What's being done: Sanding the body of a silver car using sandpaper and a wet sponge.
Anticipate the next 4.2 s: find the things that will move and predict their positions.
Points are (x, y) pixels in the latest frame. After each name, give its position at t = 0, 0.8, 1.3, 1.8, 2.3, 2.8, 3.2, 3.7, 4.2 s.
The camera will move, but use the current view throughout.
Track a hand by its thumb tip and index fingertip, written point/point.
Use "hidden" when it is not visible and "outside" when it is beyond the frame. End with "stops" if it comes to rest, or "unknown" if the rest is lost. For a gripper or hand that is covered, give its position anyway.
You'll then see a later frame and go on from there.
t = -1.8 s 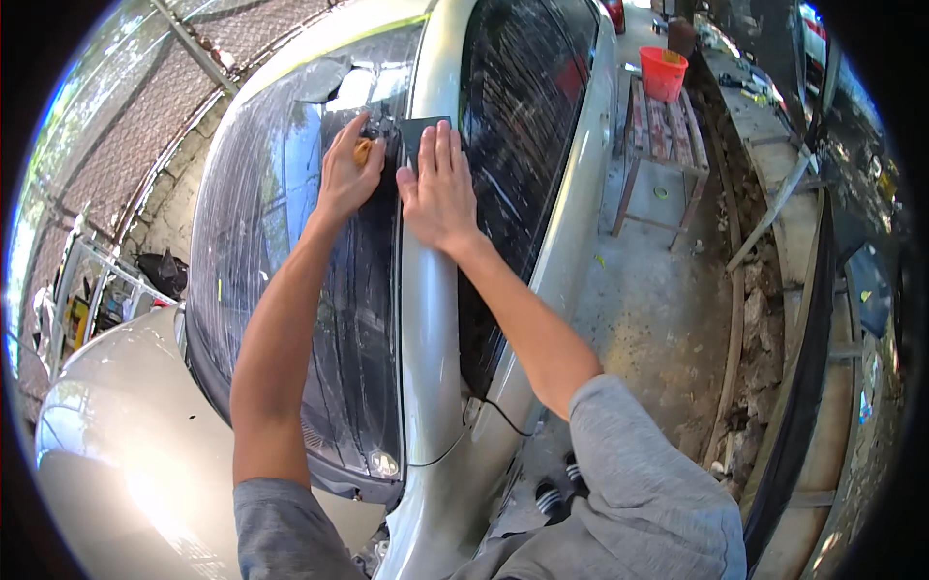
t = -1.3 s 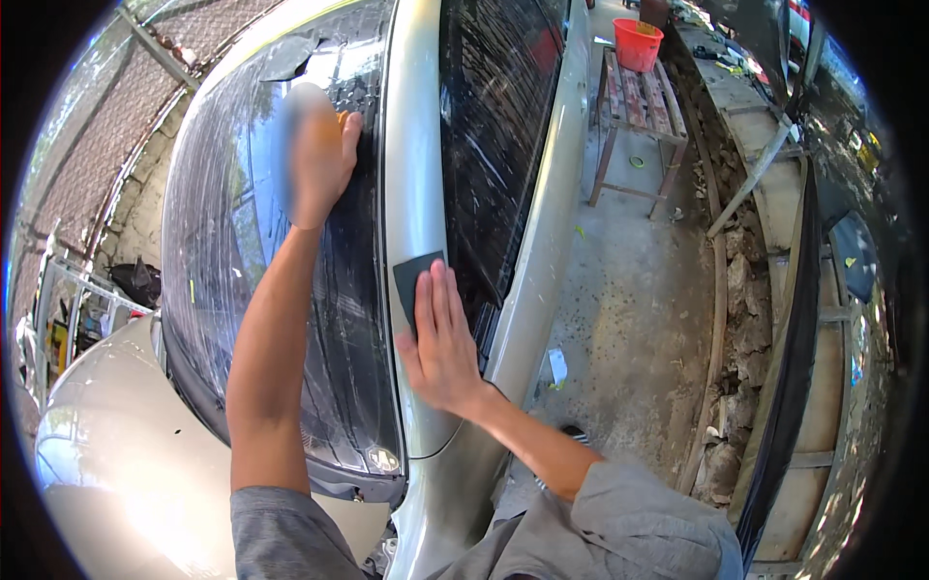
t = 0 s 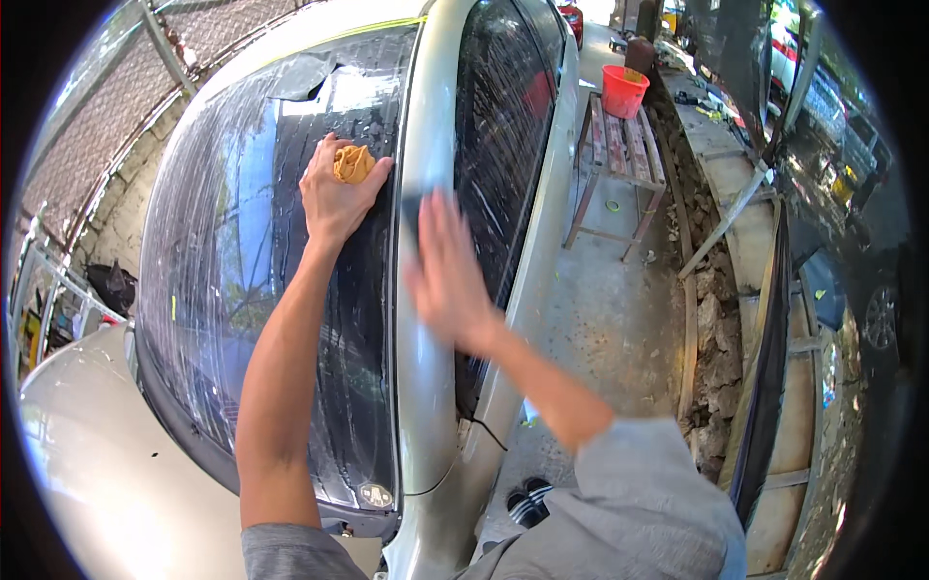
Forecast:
dark gray sandpaper sheet: (421, 217) (426, 188) (423, 141) (449, 51) (432, 156) (417, 308) (412, 290) (407, 268) hidden
yellow-orange sponge: (353, 164) (358, 164) (355, 171) (377, 162) (380, 157) (426, 181) (439, 181) (349, 246) (347, 240)
left hand: (390, 160)/(353, 143) (386, 162)/(353, 148) (384, 164)/(353, 150) (398, 161)/(368, 147) (394, 153)/(372, 137) (425, 186)/(424, 183) (437, 198)/(432, 193) (370, 234)/(348, 216) (369, 230)/(346, 216)
right hand: (415, 243)/(441, 186) (422, 203)/(438, 145) (424, 166)/(442, 113) (437, 84)/(453, 50) (423, 107)/(444, 66) (409, 335)/(417, 270) (402, 316)/(406, 261) (408, 302)/(432, 246) unknown

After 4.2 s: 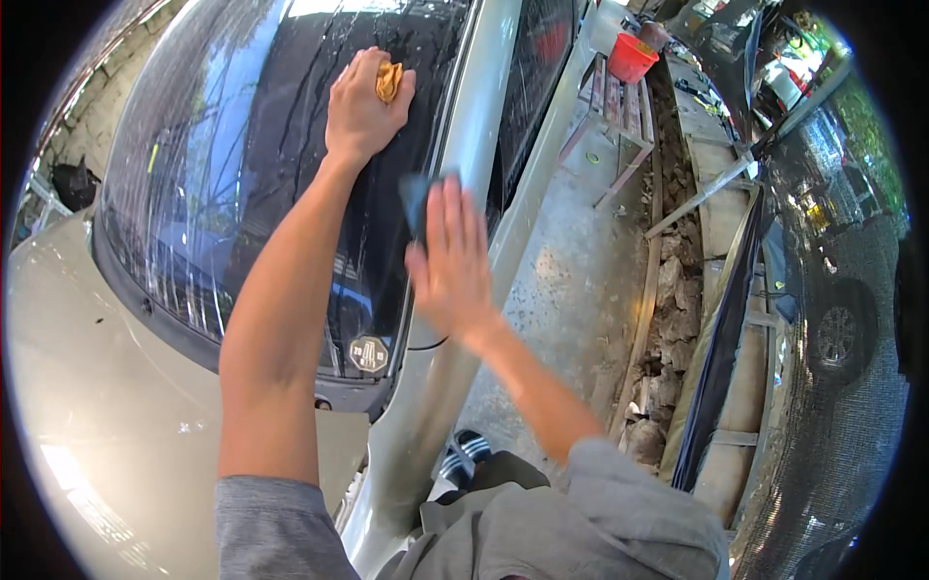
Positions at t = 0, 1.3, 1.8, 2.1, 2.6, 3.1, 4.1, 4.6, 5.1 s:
dark gray sandpaper sheet: hidden (456, 113) (454, 218) (453, 226) (466, 134) (448, 186) (503, 14) (470, 71) (440, 82)
yellow-orange sponge: (388, 81) (388, 88) (386, 87) (381, 87) (392, 90) (367, 91) (384, 103) (355, 107) (375, 106)
left hand: (415, 75)/(393, 61) (417, 76)/(393, 62) (408, 78)/(384, 63) (400, 83)/(377, 68) (412, 82)/(389, 66) (398, 82)/(375, 66) (399, 96)/(380, 74) (383, 97)/(366, 76) (404, 100)/(381, 75)

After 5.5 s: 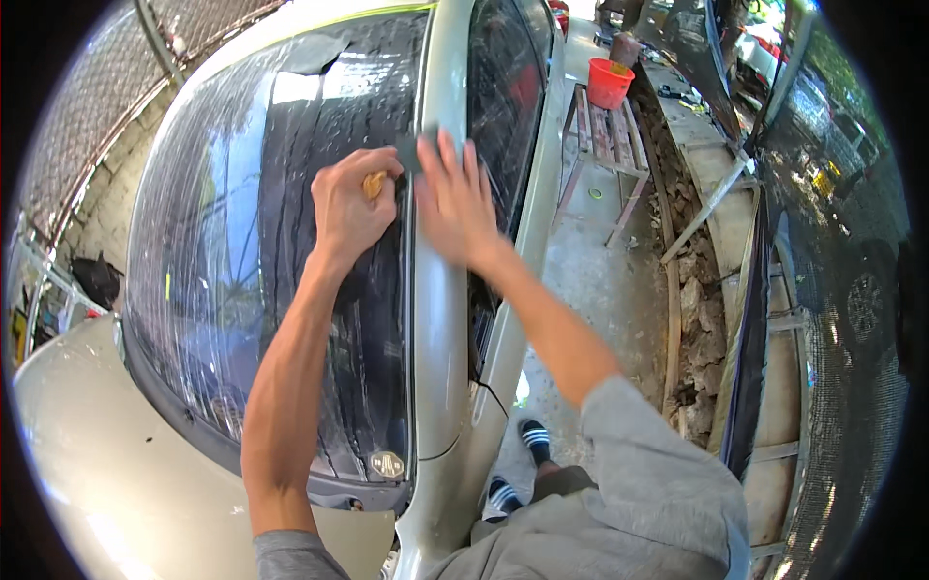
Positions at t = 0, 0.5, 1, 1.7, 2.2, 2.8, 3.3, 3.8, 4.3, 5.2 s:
dark gray sandpaper sheet: (415, 152) (388, 181) (425, 44) (412, 100) (403, 151) (435, 99) (456, 128) (460, 113) (461, 130) (422, 176)
yellow-orange sponge: (374, 184) (419, 58) (368, 67) (358, 75) (342, 76) (360, 60) (365, 63) (415, 97) (416, 106) (342, 117)
left hand: (380, 175)/(388, 163) (430, 70)/(423, 76) (381, 61)/(376, 57) (377, 67)/(370, 65) (369, 65)/(358, 63) (384, 59)/(370, 56) (386, 57)/(376, 47) (456, 109)/(433, 119) (460, 102)/(428, 121) (363, 102)/(354, 104)
right hand: (413, 211)/(420, 161) (396, 189)/(403, 140) (417, 82)/(423, 53) (419, 51)/(427, 31) (401, 169)/(414, 121) (443, 126)/(450, 102) (485, 108)/(468, 119) (477, 89)/(476, 89) (431, 168)/(445, 123) (418, 238)/(441, 178)

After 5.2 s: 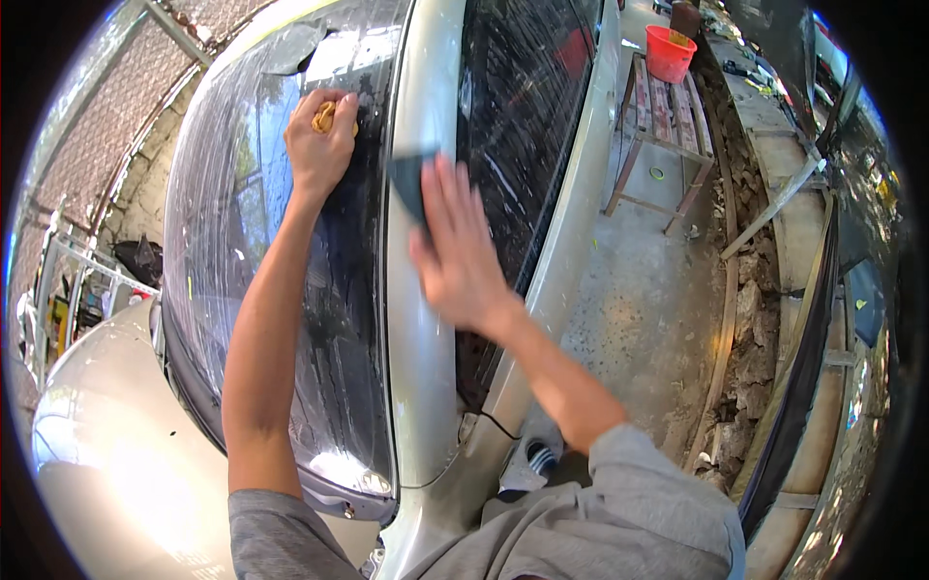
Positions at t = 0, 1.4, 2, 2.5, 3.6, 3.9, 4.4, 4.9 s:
dark gray sandpaper sheet: (415, 186) (429, 46) outside outside (396, 77) (377, 87) (431, 13) outside
yellow-orange sponge: (330, 117) (315, 149) (306, 158) (305, 163) (292, 178) (295, 173) (303, 155) (301, 160)
left hand: (350, 98)/(344, 100) (347, 135)/(321, 114) (331, 147)/(315, 133) (333, 148)/(316, 139) (319, 165)/(305, 156) (320, 155)/(306, 147) (334, 141)/(318, 134) (322, 149)/(310, 141)
right hand: (414, 260)/(437, 188) (428, 91)/(439, 42) (444, 18)/outside outside (422, 33)/(426, 1) (408, 80)/(395, 40) (421, 39)/(440, 5) (428, 40)/(439, 4)

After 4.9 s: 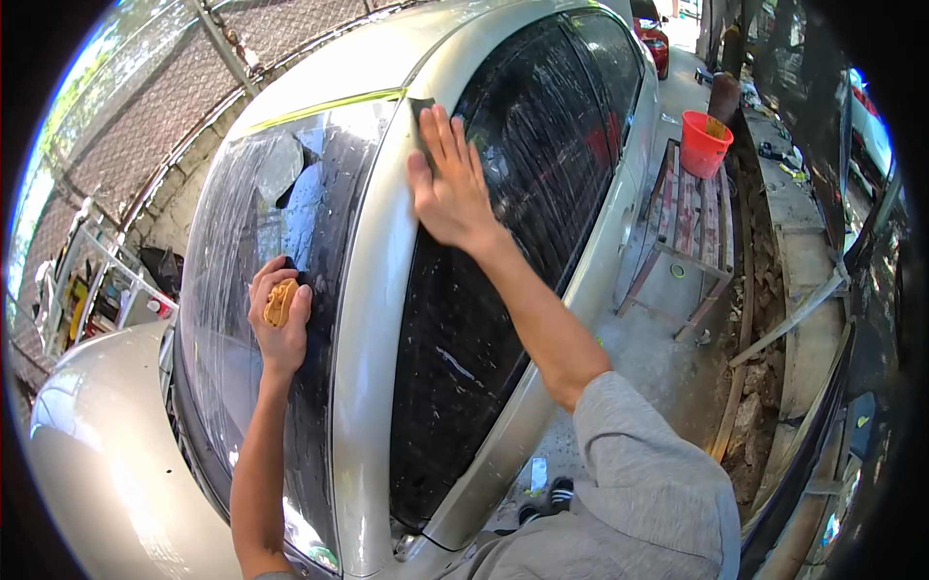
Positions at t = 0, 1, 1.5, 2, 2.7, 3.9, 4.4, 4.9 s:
dark gray sandpaper sheet: (422, 123) (431, 157) (376, 408) (433, 182) hidden (368, 507) (384, 489) (380, 482)
yellow-orange sponge: (280, 302) (291, 324) (273, 341) (288, 336) (285, 325) (280, 361) (285, 353) (271, 358)
left hand: (298, 294)/(290, 279) (306, 316)/(294, 293) (289, 332)/(279, 314) (299, 331)/(288, 312) (305, 320)/(292, 300) (303, 366)/(271, 331) (301, 359)/(273, 329) (293, 353)/(273, 334)
right hand: (403, 184)/(422, 130) (407, 223)/(426, 163) (370, 414)/(378, 359) (408, 230)/(431, 171) (366, 414)/(350, 369) (361, 514)/(377, 485) (371, 527)/(397, 492) unknown

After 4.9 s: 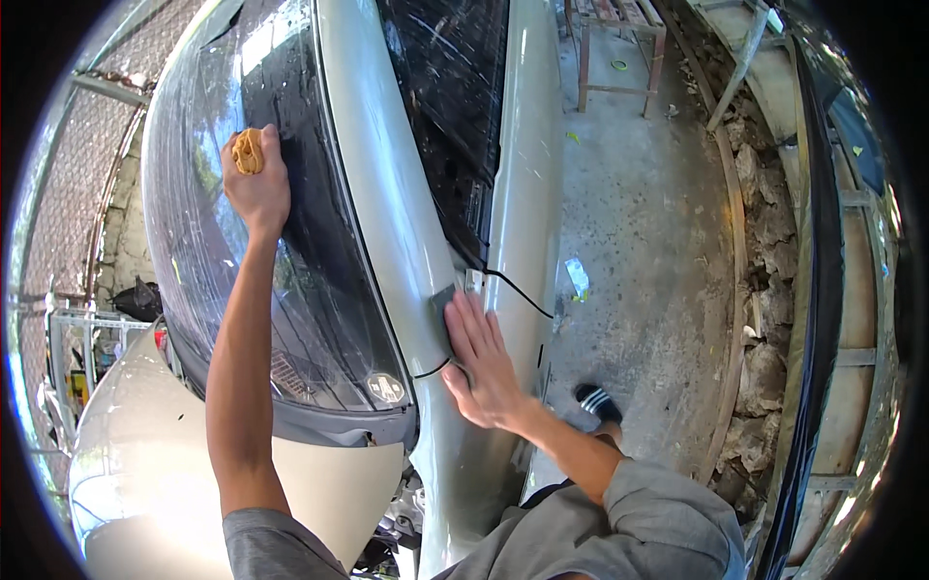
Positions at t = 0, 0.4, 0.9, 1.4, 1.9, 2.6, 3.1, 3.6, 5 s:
dark gray sandpaper sheet: (405, 192) (398, 184) (406, 245) (387, 58) (391, 137) (383, 211) (405, 305) (436, 350) (407, 165)
yellow-orange sponge: (248, 151) (253, 151) (245, 170) (270, 151) (264, 166) (270, 139) hidden hidden (244, 135)
left hand: (270, 121)/(247, 132) (272, 132)/(248, 137) (265, 143)/(243, 147) (281, 135)/(254, 138) (282, 146)/(256, 147) (290, 118)/(255, 123) (276, 103)/(259, 119) (276, 104)/(263, 112) (268, 116)/(247, 132)

